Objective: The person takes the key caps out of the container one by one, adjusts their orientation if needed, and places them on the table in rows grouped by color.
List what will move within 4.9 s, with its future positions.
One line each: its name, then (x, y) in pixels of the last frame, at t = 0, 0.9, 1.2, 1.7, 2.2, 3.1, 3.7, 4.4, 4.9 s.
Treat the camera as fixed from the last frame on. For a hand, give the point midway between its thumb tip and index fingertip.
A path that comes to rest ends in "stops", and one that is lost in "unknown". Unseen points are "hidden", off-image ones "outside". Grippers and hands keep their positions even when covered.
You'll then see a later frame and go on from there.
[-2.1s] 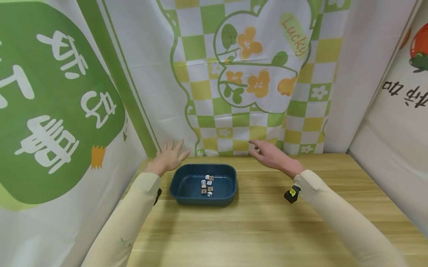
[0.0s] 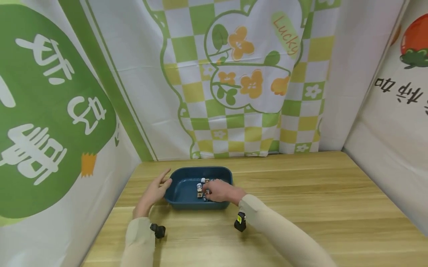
white key cap: (205, 198) hidden hidden hidden hidden (215, 185) (231, 183) (246, 189) (249, 197)
right hand: (198, 193) (196, 196) (196, 197) (194, 197) (196, 193) (207, 183) (223, 182) (238, 189) (241, 196)

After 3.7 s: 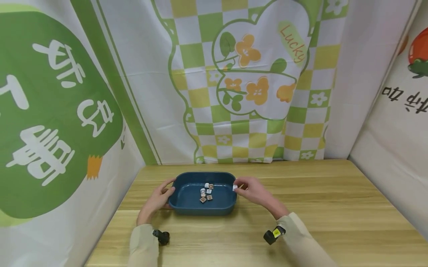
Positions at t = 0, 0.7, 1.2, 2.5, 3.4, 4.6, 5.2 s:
white key cap: (235, 188) (250, 195) (253, 203) (258, 208) hidden hidden hidden
right hand: (228, 187) (242, 195) (246, 202) (250, 202) (225, 195) (204, 190) (203, 189)

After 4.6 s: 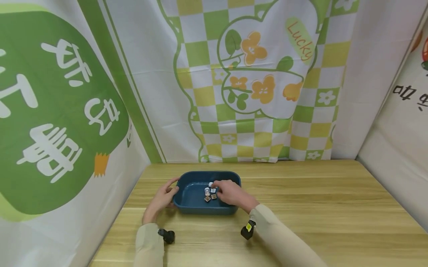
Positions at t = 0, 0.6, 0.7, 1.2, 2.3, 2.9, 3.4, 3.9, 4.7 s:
white key cap: (213, 191) (213, 191) (213, 191) (213, 190) (215, 188) (214, 183) (217, 181) (224, 181) (245, 184)
right hand: (208, 189) (207, 188) (207, 189) (206, 190) (209, 188) (207, 184) (209, 182) (217, 180) (238, 184)

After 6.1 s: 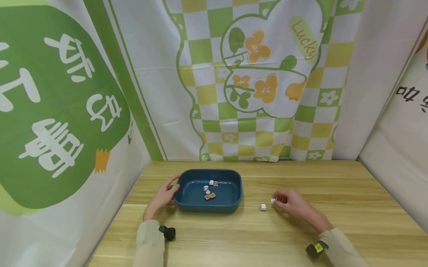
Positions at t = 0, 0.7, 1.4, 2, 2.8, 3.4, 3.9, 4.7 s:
right hand: (266, 199) (265, 205) (265, 204) (254, 194) (226, 187) (213, 186) (206, 186) (202, 183)

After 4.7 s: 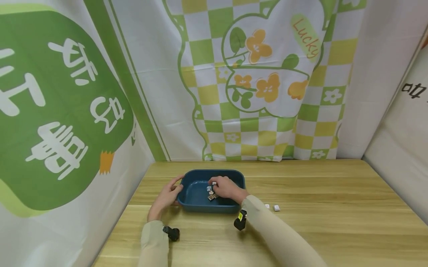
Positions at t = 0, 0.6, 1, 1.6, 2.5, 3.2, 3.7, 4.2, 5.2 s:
white key cap: (209, 188) (209, 189) (209, 189) (210, 186) (213, 184) (225, 182) (239, 184) (250, 186) (276, 195)
right hand: (205, 183) (201, 185) (201, 187) (202, 187) (207, 182) (220, 181) (232, 184) (243, 185) (269, 195)

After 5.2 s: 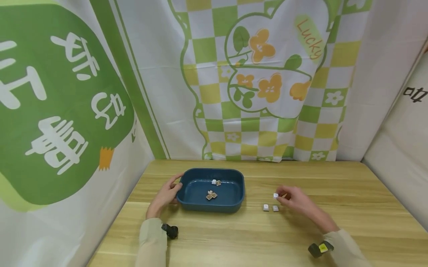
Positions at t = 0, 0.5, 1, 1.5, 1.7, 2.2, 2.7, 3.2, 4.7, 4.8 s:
white key cap: (276, 196) (282, 201) (283, 207) stops
right hand: (268, 196) (274, 200) (276, 205) (277, 206) (278, 206) (274, 201) (262, 193) (245, 186) (210, 182) (209, 182)

